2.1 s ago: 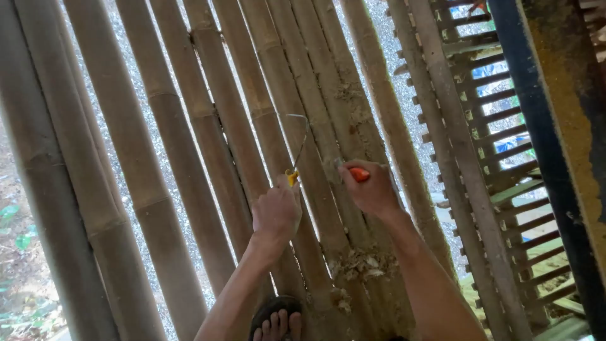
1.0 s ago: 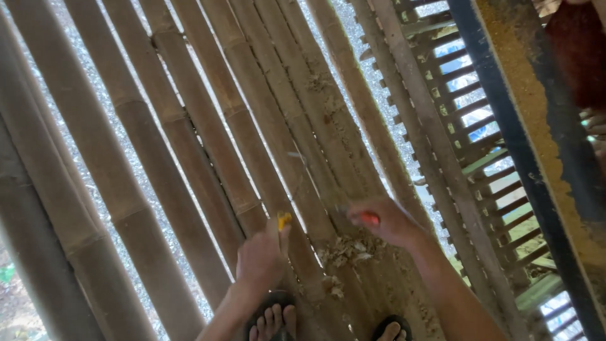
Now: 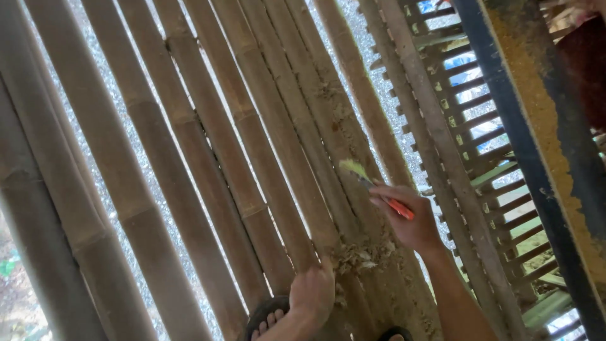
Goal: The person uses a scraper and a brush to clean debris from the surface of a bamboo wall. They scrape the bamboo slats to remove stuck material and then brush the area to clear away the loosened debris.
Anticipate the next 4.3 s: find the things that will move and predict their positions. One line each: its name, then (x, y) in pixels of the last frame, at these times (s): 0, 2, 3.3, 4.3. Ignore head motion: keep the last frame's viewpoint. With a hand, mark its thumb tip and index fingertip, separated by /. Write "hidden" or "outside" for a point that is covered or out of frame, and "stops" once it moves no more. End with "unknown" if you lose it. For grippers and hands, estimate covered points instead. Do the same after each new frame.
yellow-handled metal scraper: (327, 260) hidden (299, 91) (294, 128)
orange-handled paintbrush: (377, 189) (377, 209) (348, 200) (351, 93)
right hand: (374, 204)/(372, 191) (375, 226)/(385, 232) (344, 202)/(342, 205) (347, 98)/(340, 88)

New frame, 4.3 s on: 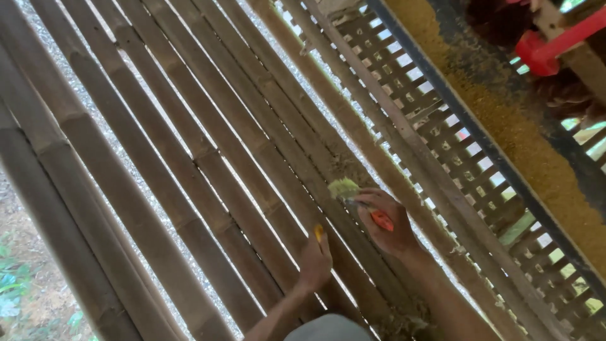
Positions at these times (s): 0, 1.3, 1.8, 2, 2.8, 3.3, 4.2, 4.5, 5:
yellow-handled metal scraper: (318, 229) (329, 274) (283, 243) (291, 214) (291, 239) (327, 219) (314, 201) (319, 212) (347, 269)
orange-handled paintbrush: (362, 205) (324, 179) (354, 226) (331, 216) (311, 184) (381, 239) (378, 213) (379, 218) (327, 158)
left hand: (323, 233)/(322, 235) (335, 280)/(332, 277) (293, 250)/(298, 256) (299, 219)/(302, 224) (300, 248)/(304, 250) (331, 222)/(337, 235) (313, 204)/(328, 220) (315, 212)/(326, 217) (350, 272)/(360, 288)
right hand: (360, 211)/(351, 202) (318, 180)/(310, 176) (348, 228)/(333, 218) (330, 220)/(320, 210) (307, 190)/(301, 190) (380, 243)/(371, 241) (377, 220)/(370, 213) (377, 222)/(370, 217) (323, 163)/(319, 157)

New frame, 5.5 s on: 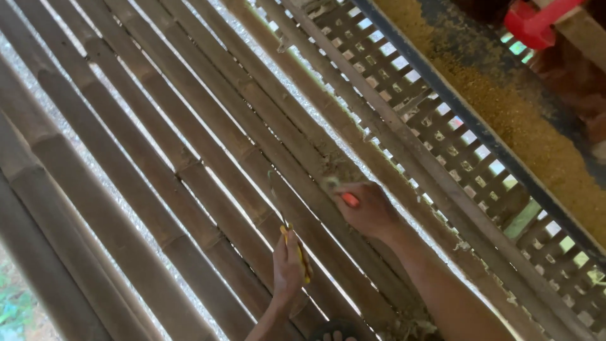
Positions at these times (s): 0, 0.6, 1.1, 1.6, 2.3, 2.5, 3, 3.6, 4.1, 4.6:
yellow-handled metal scraper: (285, 228) (326, 248) (329, 250) (296, 216) (346, 224) (306, 173) (327, 203) (332, 212) (348, 216) (356, 210)
orange-handled paintbrush: (342, 192) (368, 220) (395, 242) (337, 162) (407, 233) (401, 233) (402, 235) (411, 227) (403, 229) (404, 234)
left hand: (291, 230)/(301, 249) (331, 249)/(339, 266) (336, 253)/(345, 268) (308, 223)/(319, 239) (350, 223)/(356, 238) (313, 175)/(322, 199) (329, 204)/(341, 228) (336, 215)/(345, 235) (352, 216)/(356, 232) (358, 212)/(364, 225)
right hand: (339, 197)/(341, 207) (365, 225)/(355, 224) (387, 244)/(381, 248) (334, 170)/(328, 168) (402, 238)/(397, 230) (394, 238)/(390, 229) (395, 240)/(390, 231) (404, 233)/(400, 225) (398, 234)/(394, 227) (399, 236)/(394, 229)

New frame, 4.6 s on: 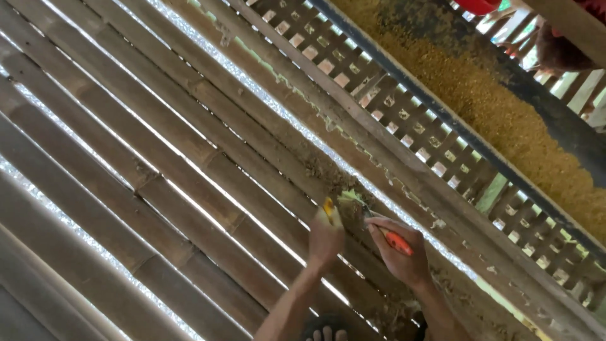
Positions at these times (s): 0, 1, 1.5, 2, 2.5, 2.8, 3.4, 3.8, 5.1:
yellow-handled metal scraper: (328, 204) (359, 244) (364, 254) (333, 220) (300, 205) (351, 256) (359, 261) (341, 279) (319, 229)
orange-handled paintbrush: (377, 224) (396, 227) (404, 230) (401, 234) (394, 232) (398, 226) (386, 217) (321, 174) (388, 234)
left hand: (330, 205)/(338, 218) (361, 247)/(360, 251) (366, 256)/(366, 261) (341, 223)/(342, 237) (308, 209)/(320, 224) (354, 257)/(357, 257) (362, 262)/(371, 274) (346, 286)/(348, 290) (315, 228)/(314, 230)
right hand: (372, 227)/(367, 220) (393, 230)/(391, 222) (400, 232)/(399, 225) (396, 234)/(394, 226) (391, 234)/(389, 225) (395, 230)/(392, 222) (381, 224)/(378, 215) (317, 181)/(312, 176) (381, 239)/(377, 230)

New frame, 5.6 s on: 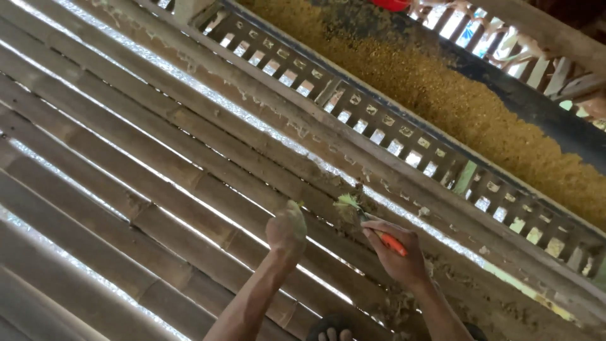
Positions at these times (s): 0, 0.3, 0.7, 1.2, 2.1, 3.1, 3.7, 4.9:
yellow-handled metal scraper: (295, 206) (290, 195) (265, 179) (308, 191) (319, 195) (271, 165) hidden (315, 219)
orange-handled paintbrush: (372, 226) (373, 226) (384, 228) (390, 234) (410, 227) (401, 226) (409, 232) (404, 223)
left hand: (290, 212)/(287, 214) (289, 199)/(283, 207) (267, 182)/(260, 184) (303, 205)/(296, 208) (312, 211)/(306, 214) (273, 178)/(266, 187) (323, 197)/(319, 198) (314, 228)/(307, 237)
right hand: (366, 234)/(362, 226) (368, 231)/(362, 223) (376, 235)/(373, 225) (385, 238)/(379, 232) (404, 229)/(402, 226) (393, 230)/(391, 224) (403, 233)/(400, 230) (396, 226)/(392, 223)

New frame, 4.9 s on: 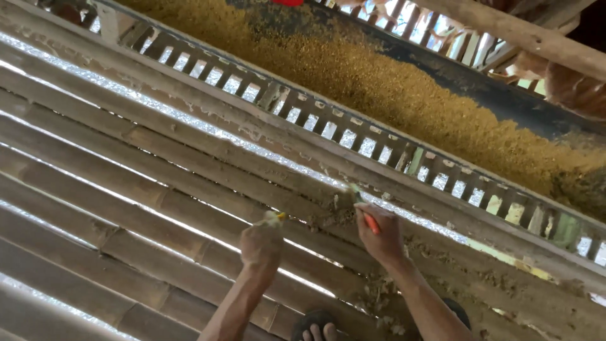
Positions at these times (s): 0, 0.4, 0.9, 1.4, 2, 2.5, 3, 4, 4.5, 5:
yellow-handled metal scraper: (278, 217) (249, 203) (271, 219) (309, 227) (324, 219) (298, 256) (252, 231) (280, 239) (314, 249) (328, 243)
orange-handled paintbrush: (364, 208) (350, 210) (358, 216) (367, 217) (372, 215) (331, 208) (336, 210) (344, 212) (347, 210) (356, 206)
left hand: (277, 226)/(273, 235) (255, 205)/(248, 216) (264, 227)/(267, 219) (304, 234)/(301, 232) (323, 231)/(324, 239) (300, 262)/(294, 260) (254, 241)/(251, 244) (285, 245)/(291, 252) (320, 252)/(324, 258) (334, 248)/(339, 253)
right hand: (357, 212)/(353, 210) (343, 214)/(337, 210) (351, 218)/(349, 214) (361, 221)/(360, 215) (367, 219)/(363, 218) (326, 214)/(322, 206) (332, 218)/(326, 213) (341, 221)/(336, 219) (345, 218)/(338, 212) (351, 215)/(346, 209)

